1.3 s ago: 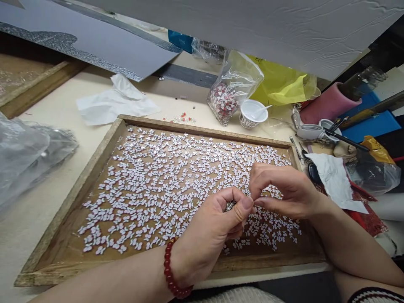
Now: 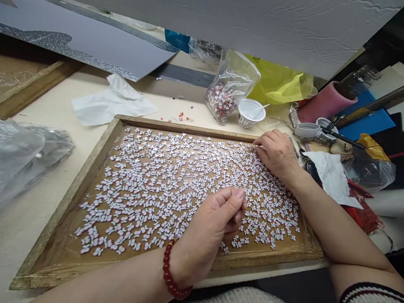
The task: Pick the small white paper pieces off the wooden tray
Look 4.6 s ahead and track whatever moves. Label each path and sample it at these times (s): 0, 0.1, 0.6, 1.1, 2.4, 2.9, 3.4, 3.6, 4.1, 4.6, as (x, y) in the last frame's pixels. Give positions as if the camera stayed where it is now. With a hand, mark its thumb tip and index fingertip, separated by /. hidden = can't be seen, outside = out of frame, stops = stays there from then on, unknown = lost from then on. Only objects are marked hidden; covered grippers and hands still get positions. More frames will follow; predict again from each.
bunch of small dark metal pieces: hidden hidden hidden (230, 213) hidden (226, 201) hidden hidden hidden (224, 198)
left hand: (246, 190)/(240, 214) (246, 189)/(237, 213) (252, 191)/(244, 208) (241, 189)/(251, 199) (253, 195)/(245, 212) (249, 188)/(241, 209) (243, 183)/(238, 207) (242, 185)/(237, 210) (243, 187)/(240, 207) (245, 187)/(241, 203)
right hand: (256, 145)/(254, 148) (257, 148)/(255, 149) (250, 205)/(248, 200) (258, 152)/(259, 154) (254, 156)/(256, 156) (243, 213)/(246, 197) (246, 202)/(244, 205) (248, 211)/(249, 214) (247, 206)/(245, 207) (245, 200)/(241, 194)

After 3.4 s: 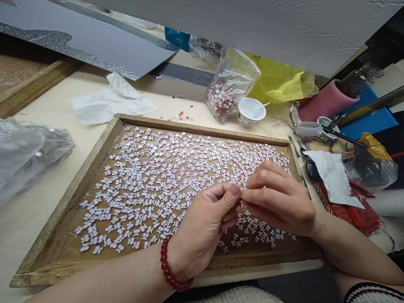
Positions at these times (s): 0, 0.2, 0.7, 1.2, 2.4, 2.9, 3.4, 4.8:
bunch of small dark metal pieces: hidden hidden hidden (223, 197) (223, 196) (225, 207) (229, 219) (229, 216)
left hand: (242, 182)/(237, 206) (241, 184)/(236, 209) (242, 186)/(239, 206) (244, 186)/(240, 202) (244, 185)/(234, 204) (243, 186)/(234, 205) (245, 189)/(245, 209) (241, 190)/(248, 197)
right hand: (245, 201)/(242, 204) (247, 210)/(248, 213) (246, 205)/(244, 207) (244, 199)/(240, 193) (245, 204)/(244, 202) (246, 204)/(242, 202) (246, 211)/(244, 210) (258, 175)/(257, 180)

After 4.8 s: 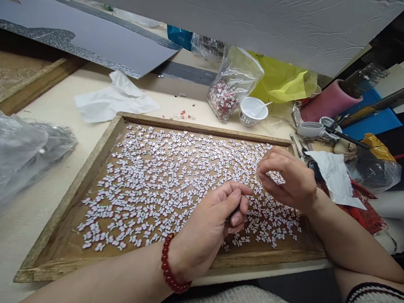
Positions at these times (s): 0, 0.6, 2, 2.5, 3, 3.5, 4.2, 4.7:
left hand: (244, 189)/(251, 196) (246, 191)/(254, 202) (252, 197)/(254, 202) (253, 198)/(255, 203) (253, 199)/(255, 204) (252, 199)/(255, 203) (250, 197)/(254, 203) (249, 197)/(254, 202)
right hand: (260, 175)/(260, 179) (266, 148)/(266, 148) (264, 148)/(264, 153) (261, 149)/(262, 153) (261, 149)/(262, 151) stops

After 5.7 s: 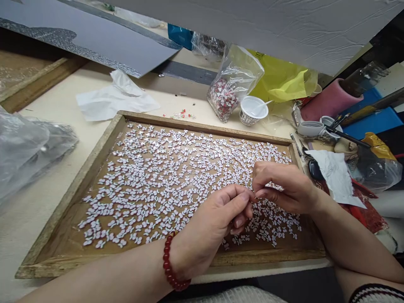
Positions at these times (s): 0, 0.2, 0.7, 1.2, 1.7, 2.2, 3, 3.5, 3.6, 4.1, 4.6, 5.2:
bunch of small dark metal pieces: hidden hidden hidden (231, 199) (230, 215) (231, 213) (231, 211) (231, 211) (231, 211) (231, 210) (232, 212) (232, 215)
left hand: (252, 192)/(254, 207) (253, 193)/(257, 208) (255, 193)/(250, 203) (255, 193)/(250, 199) (247, 191)/(252, 200) (247, 187)/(250, 201) (244, 187)/(250, 202) (244, 188)/(250, 203) (244, 187)/(250, 202) (243, 187)/(250, 201) (245, 190)/(251, 200) (247, 192)/(252, 203)
right hand: (257, 196)/(258, 198) (252, 198)/(254, 199) (251, 196)/(253, 195) (252, 195)/(252, 195) (254, 180)/(256, 182) (253, 185)/(255, 187) (251, 187)/(253, 189) (250, 187)/(252, 189) (250, 186)/(253, 187) (251, 180)/(253, 181) (250, 179)/(251, 180) (248, 182)/(247, 184)

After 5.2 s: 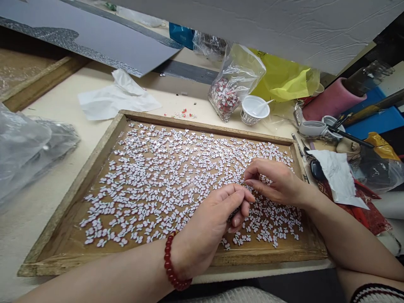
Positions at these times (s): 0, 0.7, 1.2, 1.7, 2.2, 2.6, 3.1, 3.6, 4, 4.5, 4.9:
bunch of small dark metal pieces: (234, 215) (234, 215) (234, 215) hidden hidden hidden (232, 213) hidden hidden hidden (229, 195)
left hand: (248, 192)/(253, 203) (254, 198)/(258, 211) (249, 192)/(254, 204) (245, 187)/(249, 194) (253, 189)/(254, 203) (251, 188)/(249, 207) (244, 185)/(244, 211) (249, 185)/(241, 209) (251, 185)/(239, 208) (251, 184)/(242, 205) (252, 185)/(247, 200)
right hand: (249, 181)/(248, 184) (247, 181)/(247, 185) (249, 177)/(249, 180) (264, 149)/(263, 149) (267, 145)/(265, 146) (264, 143)/(263, 146) (262, 142)/(261, 145) (263, 142)/(262, 144) (253, 193)/(252, 187) (251, 202)/(251, 205) (252, 191)/(253, 194)

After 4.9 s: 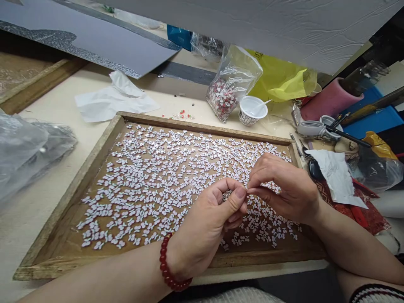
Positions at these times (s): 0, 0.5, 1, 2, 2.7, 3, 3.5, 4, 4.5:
bunch of small dark metal pieces: (227, 196) (227, 198) (228, 204) (230, 217) (230, 217) (230, 217) (230, 217) (230, 217) (228, 197)
left hand: (249, 186)/(244, 200) (248, 184)/(243, 204) (244, 183)/(241, 217) (248, 190)/(241, 210) (247, 190)/(240, 211) (247, 190)/(240, 210) (247, 190)/(240, 210) (247, 190)/(240, 210) (249, 187)/(242, 204)
right hand: (249, 192)/(250, 195) (251, 191)/(251, 193) (271, 140)/(270, 140) (262, 141)/(261, 144) (263, 141)/(262, 144) (263, 141)/(262, 144) (263, 141)/(262, 143) (263, 140)/(261, 143) (255, 171)/(255, 171)

